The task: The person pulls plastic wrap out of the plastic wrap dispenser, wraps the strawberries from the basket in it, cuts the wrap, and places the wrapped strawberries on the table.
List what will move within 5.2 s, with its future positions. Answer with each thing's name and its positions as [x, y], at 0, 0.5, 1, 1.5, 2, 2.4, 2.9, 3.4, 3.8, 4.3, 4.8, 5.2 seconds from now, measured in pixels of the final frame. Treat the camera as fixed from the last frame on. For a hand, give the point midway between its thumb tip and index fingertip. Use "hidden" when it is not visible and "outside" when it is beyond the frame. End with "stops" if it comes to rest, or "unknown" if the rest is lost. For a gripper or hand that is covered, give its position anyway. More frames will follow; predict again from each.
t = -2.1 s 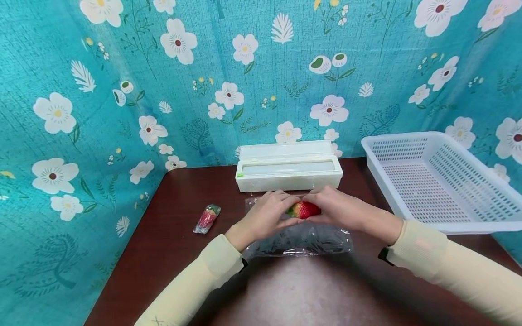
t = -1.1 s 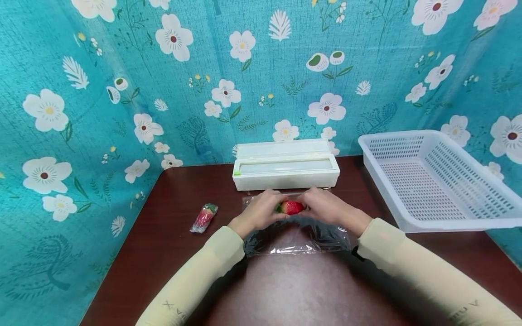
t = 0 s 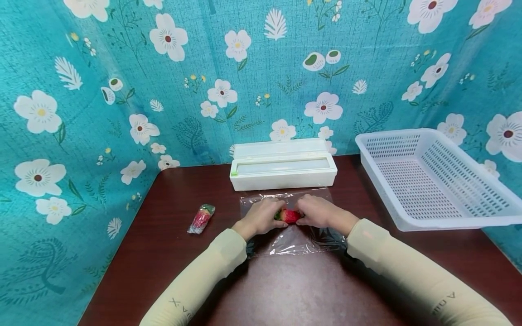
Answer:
clear plastic wrap sheet: [292, 229] [292, 229] [292, 224] [293, 221] [292, 218] [291, 214] [290, 211] stops
left hand: [290, 219] [269, 226] [252, 258] [249, 250] [248, 239] [247, 233] [246, 222] [249, 225] [248, 221] [248, 213] stops
right hand: [304, 222] [322, 220] [354, 251] [353, 243] [351, 235] [349, 230] [348, 218] [347, 213] [347, 214] [346, 207] stops

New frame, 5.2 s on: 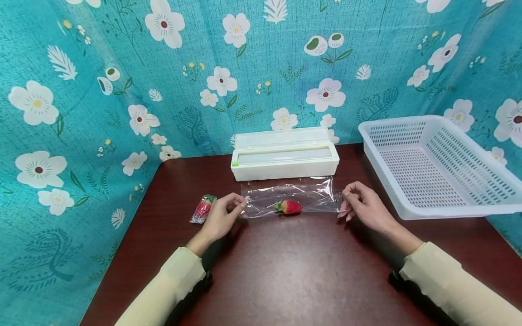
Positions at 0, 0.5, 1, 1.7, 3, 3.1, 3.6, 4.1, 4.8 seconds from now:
left hand: [250, 204] [250, 199] [250, 198] [251, 197] [252, 212] [251, 212] [254, 209] [254, 214] [254, 208]
right hand: [348, 194] [343, 193] [345, 195] [345, 195] [346, 208] [346, 208] [348, 209] [346, 209] [344, 192]

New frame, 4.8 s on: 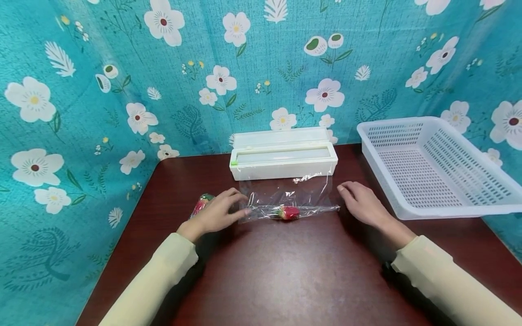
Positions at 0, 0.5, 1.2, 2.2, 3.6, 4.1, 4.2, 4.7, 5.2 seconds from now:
red strawberry: [288, 213] [289, 216] [287, 213] [287, 210] [286, 202] stops
left hand: [253, 208] [256, 223] [252, 217] [253, 202] [250, 203] [248, 204] [247, 204] [243, 202] [273, 200]
right hand: [342, 192] [333, 215] [339, 212] [341, 207] [340, 201] [341, 202] [341, 202] [342, 202] [316, 197]

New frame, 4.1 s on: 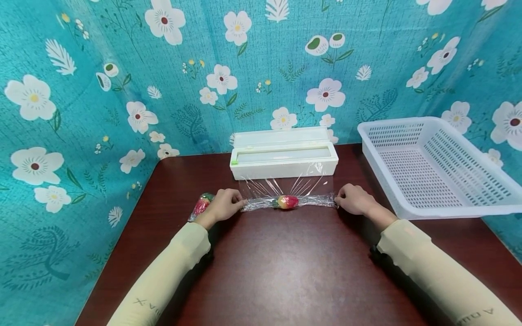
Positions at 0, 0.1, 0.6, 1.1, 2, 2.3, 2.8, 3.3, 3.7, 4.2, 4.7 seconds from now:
left hand: [248, 204] [248, 204] [244, 202] [274, 199] [259, 202] [251, 204] [259, 199] [247, 166] [245, 160] [245, 160] [244, 164]
right hand: [342, 202] [341, 202] [343, 201] [317, 196] [329, 194] [337, 196] [325, 196] [306, 184] [271, 168] [238, 161] [238, 164]

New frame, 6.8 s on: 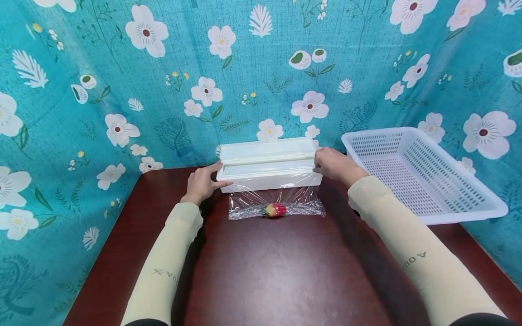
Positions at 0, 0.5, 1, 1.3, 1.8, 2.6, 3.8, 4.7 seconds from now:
red strawberry: [275, 210] [275, 210] [275, 210] [275, 210] [275, 210] [273, 214] [275, 232] [277, 227]
clear plastic wrap sheet: [276, 203] [276, 203] [276, 203] [276, 203] [275, 201] [274, 205] [275, 219] [276, 221]
left hand: [230, 172] [229, 172] [222, 172] [231, 192] [239, 217] [235, 222] [231, 241] [230, 230]
right hand: [321, 172] [322, 171] [323, 170] [322, 167] [324, 213] [325, 215] [331, 234] [333, 220]

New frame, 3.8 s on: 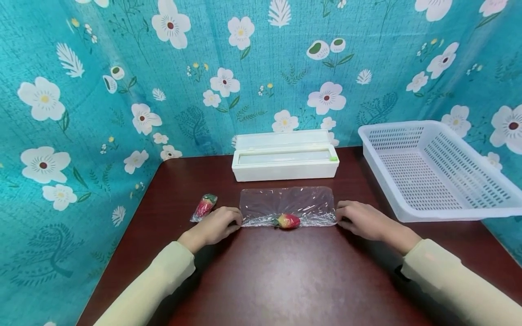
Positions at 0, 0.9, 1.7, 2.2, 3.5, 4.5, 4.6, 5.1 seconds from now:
left hand: [245, 228] [244, 217] [250, 210] [287, 214] [249, 224] [249, 219] [249, 218] [247, 213]
right hand: [344, 226] [346, 212] [336, 198] [301, 216] [336, 217] [343, 225] [343, 223] [345, 211]

